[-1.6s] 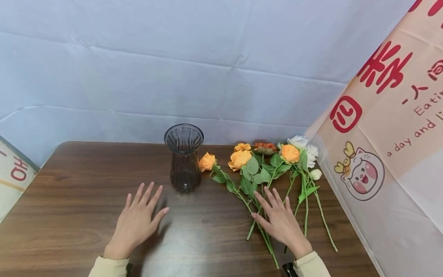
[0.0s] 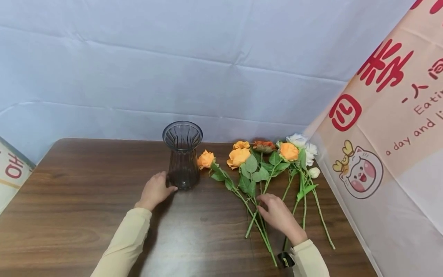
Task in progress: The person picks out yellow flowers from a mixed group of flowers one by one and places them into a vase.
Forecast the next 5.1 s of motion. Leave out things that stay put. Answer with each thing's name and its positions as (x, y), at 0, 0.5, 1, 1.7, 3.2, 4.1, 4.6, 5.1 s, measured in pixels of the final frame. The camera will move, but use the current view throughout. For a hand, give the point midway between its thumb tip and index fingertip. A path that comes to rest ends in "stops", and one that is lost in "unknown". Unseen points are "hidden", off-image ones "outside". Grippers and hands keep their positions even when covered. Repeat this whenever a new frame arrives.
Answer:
yellow-orange rose with leafy stem: (274, 170) (274, 170) (274, 170) (273, 170) (279, 169) (283, 167) (280, 160) (279, 150)
right hand: (261, 203) (266, 199) (270, 195) (271, 187) (273, 183) (274, 176) (273, 168) (269, 157)

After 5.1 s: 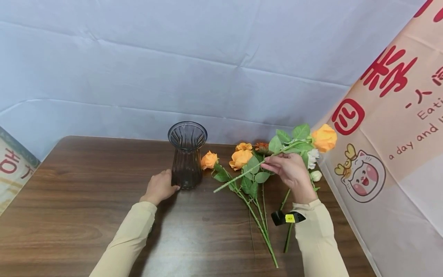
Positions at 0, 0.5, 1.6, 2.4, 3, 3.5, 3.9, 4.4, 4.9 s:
yellow-orange rose with leafy stem: (282, 152) (281, 142) (277, 113) (272, 103) (260, 106) (249, 107) (235, 115) (210, 124) (210, 124)
right hand: (273, 158) (270, 149) (264, 118) (250, 116) (238, 116) (228, 117) (219, 131) (220, 143) (231, 143)

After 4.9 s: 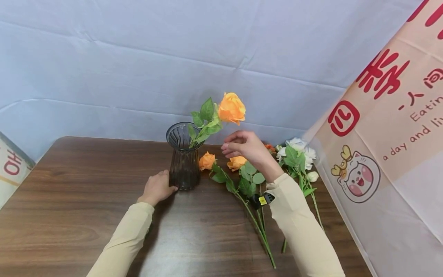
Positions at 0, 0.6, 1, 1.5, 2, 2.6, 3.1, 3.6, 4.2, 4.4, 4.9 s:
yellow-orange rose with leafy stem: (230, 185) (230, 185) (230, 185) (230, 185) (230, 185) (230, 185) (230, 186) (232, 180) (237, 177) (240, 174) (252, 168)
right hand: (229, 144) (241, 163) (246, 182) (248, 193) (247, 196) (245, 200) (247, 200) (247, 197) (251, 193) (254, 191) (261, 187)

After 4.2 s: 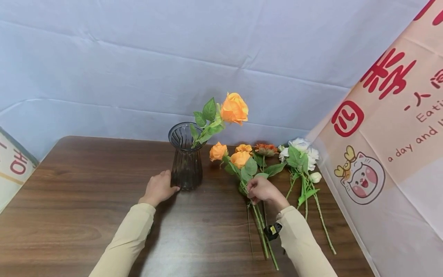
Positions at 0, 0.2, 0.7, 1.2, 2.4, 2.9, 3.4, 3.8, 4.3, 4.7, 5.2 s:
yellow-orange rose with leafy stem: (239, 178) (243, 174) (254, 169) (258, 165) (267, 165) (269, 169) (268, 172) (269, 172) (270, 169) (270, 166) (271, 162)
right hand: (254, 194) (256, 191) (263, 188) (266, 186) (268, 181) (266, 181) (268, 179) (268, 177) (269, 172) (268, 169) (268, 164)

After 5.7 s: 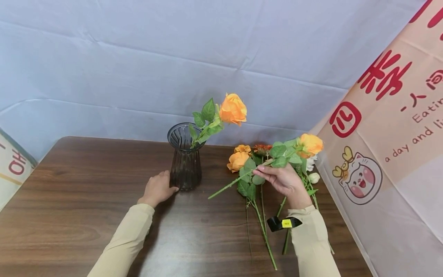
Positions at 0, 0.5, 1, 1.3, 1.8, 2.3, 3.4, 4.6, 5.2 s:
yellow-orange rose with leafy stem: (271, 161) (270, 155) (266, 147) (266, 142) (269, 133) (272, 121) (270, 120) (250, 119) (241, 125)
right hand: (267, 162) (264, 159) (259, 153) (258, 148) (259, 138) (261, 125) (245, 126) (225, 132) (217, 138)

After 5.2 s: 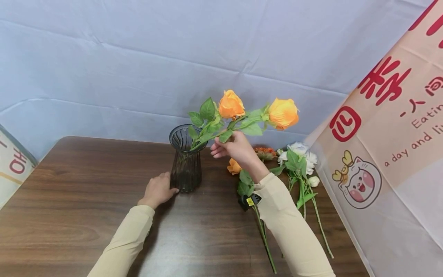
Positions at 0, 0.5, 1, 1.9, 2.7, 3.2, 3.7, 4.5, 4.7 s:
right hand: (218, 140) (214, 146) (219, 149) (242, 162) (261, 188) (267, 194) (269, 193) stops

